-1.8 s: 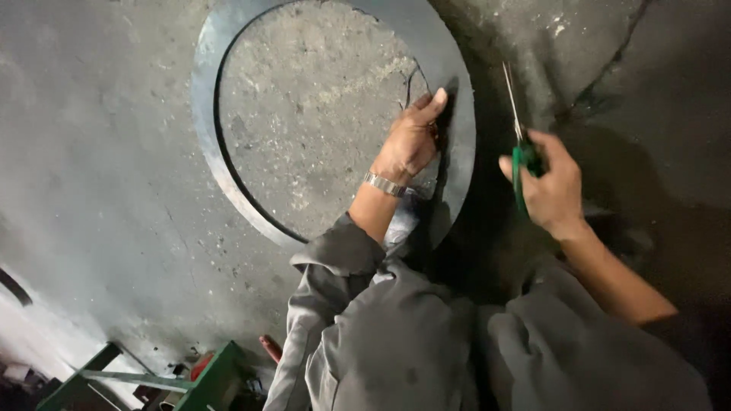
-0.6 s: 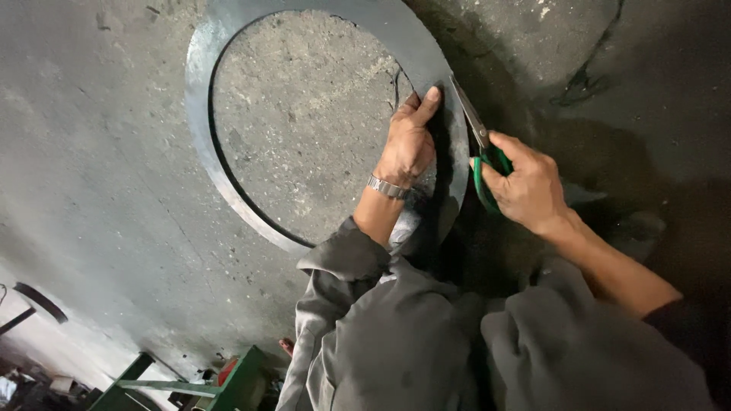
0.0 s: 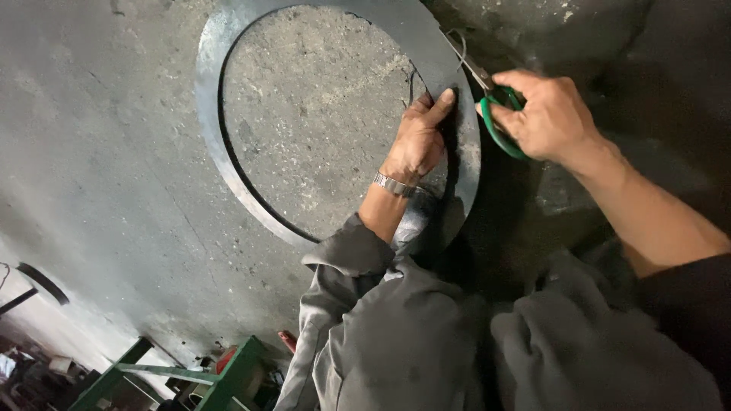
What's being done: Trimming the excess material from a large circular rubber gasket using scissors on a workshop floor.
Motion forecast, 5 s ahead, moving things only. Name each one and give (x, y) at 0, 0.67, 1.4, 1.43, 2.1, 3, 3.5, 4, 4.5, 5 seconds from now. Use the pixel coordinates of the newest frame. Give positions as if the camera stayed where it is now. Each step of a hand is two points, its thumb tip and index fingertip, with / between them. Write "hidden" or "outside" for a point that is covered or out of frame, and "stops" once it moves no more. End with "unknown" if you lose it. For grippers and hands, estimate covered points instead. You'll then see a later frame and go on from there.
large gray rubber ring gasket: (432, 57) (431, 57) (467, 35) (466, 35) (401, 62) (410, 52) (414, 50) (412, 55) stops
green-handled scissors: (489, 91) (462, 20) (482, 62) (481, 62) (449, 164) (483, 168) (479, 159) (476, 141) (482, 161) (478, 159)
left hand: (447, 91)/(456, 87) (452, 102)/(465, 94) (353, 263)/(360, 268) (355, 262)/(363, 268) (346, 180)/(343, 169) (415, 81)/(433, 79) (419, 82)/(432, 81) (420, 85)/(434, 84) stops
right hand: (488, 108)/(497, 78) (452, 46)/(466, 17) (467, 91)/(487, 62) (467, 92)/(487, 62) (428, 195)/(444, 169) (481, 191)/(493, 159) (470, 179)/(486, 151) (467, 159)/(481, 132) (479, 182)/(492, 151) (475, 180)/(488, 150)

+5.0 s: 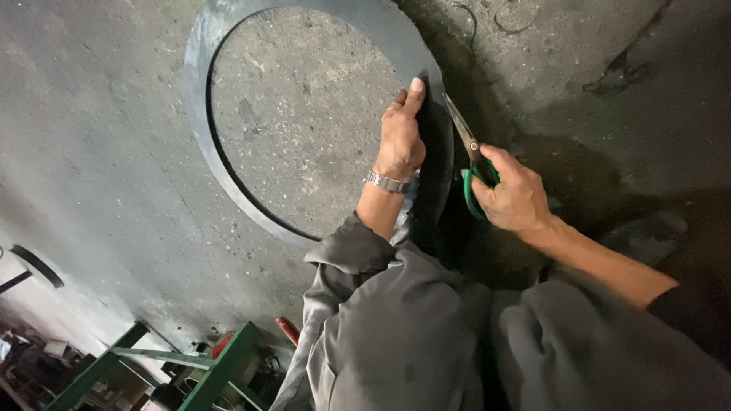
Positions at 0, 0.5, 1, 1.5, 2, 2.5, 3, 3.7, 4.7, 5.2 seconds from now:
large gray rubber ring gasket: (409, 51) (407, 54) (409, 55) (403, 61) (388, 86) (369, 59) (368, 62) (374, 64) (417, 37) (390, 23)
green-handled scissors: (474, 155) (472, 147) (468, 119) (445, 72) (471, 144) (458, 155) (446, 147) (444, 125) (496, 121) (483, 125)
left hand: (415, 82)/(430, 81) (417, 85)/(430, 82) (421, 87)/(435, 87) (422, 99)/(435, 95) (414, 178)/(418, 175) (377, 83)/(389, 77) (378, 87)/(389, 81) (389, 91)/(401, 84) (432, 94)/(431, 83) (395, 45)/(407, 42)
right hand: (470, 176)/(485, 146) (468, 168)/(482, 137) (466, 139)/(477, 111) (454, 89)/(458, 65) (461, 164)/(469, 140) (452, 179)/(464, 149) (441, 164)/(452, 137) (443, 145)/(449, 115) (484, 140)/(496, 116) (474, 147)/(486, 120)

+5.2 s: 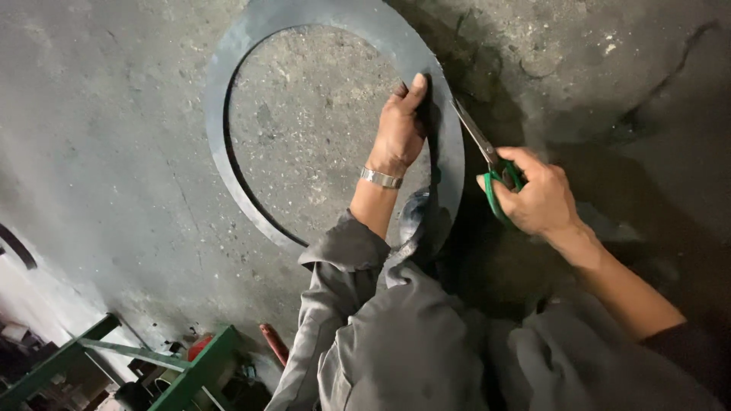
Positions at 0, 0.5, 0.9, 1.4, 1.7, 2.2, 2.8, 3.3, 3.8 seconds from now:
large gray rubber ring gasket: (413, 55) (414, 52) (414, 51) (411, 54) (413, 57) (414, 60) (446, 72) (417, 38) (394, 55)
green-handled scissors: (493, 161) (488, 129) (479, 100) (488, 132) (483, 123) (478, 101) (475, 64) (485, 73) (579, 99)
left hand: (418, 77)/(429, 75) (424, 80)/(433, 73) (428, 80)/(438, 78) (424, 82)/(434, 74) (427, 85)/(436, 78) (432, 92)/(442, 84) (471, 120)/(477, 117) (347, 215)/(330, 206) (376, 299)/(391, 308)
right hand: (484, 181)/(497, 157) (479, 148)/(493, 121) (480, 123)/(492, 93) (479, 153)/(496, 125) (478, 146)/(492, 118) (477, 122)/(487, 95) (464, 87)/(486, 58) (466, 107)/(494, 67) (555, 108)/(595, 90)

